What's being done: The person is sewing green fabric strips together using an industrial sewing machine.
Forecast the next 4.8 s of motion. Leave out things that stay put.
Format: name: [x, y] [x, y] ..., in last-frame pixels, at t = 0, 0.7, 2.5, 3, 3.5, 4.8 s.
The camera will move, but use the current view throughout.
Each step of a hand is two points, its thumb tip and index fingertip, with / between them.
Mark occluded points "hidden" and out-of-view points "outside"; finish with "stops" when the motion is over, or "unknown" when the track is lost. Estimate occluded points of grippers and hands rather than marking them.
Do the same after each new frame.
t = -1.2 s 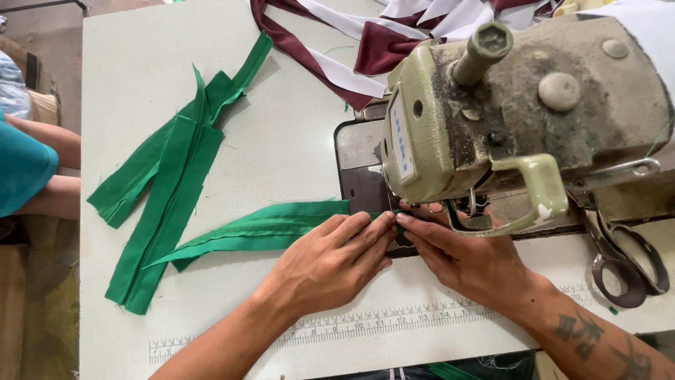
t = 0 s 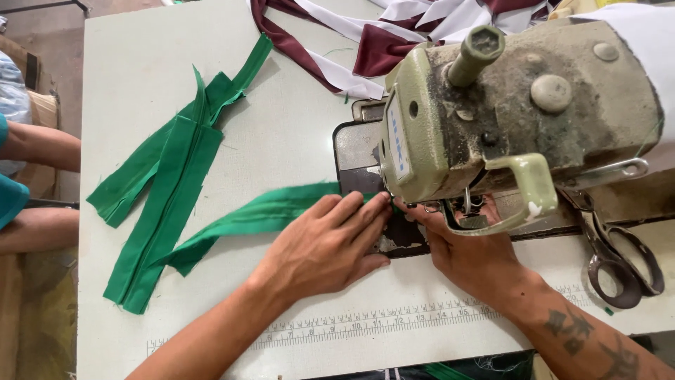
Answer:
green fabric strip: [276, 209] [278, 205] [250, 194] [237, 207] [181, 316] [235, 333]
large metal scissors: [599, 237] [599, 237] [599, 237] [599, 237] hidden [408, 312]
left hand: [393, 264]/[390, 212] [397, 265]/[387, 203] [378, 161]/[381, 162] [380, 154]/[380, 136] [316, 288]/[326, 264] [344, 329]/[341, 331]

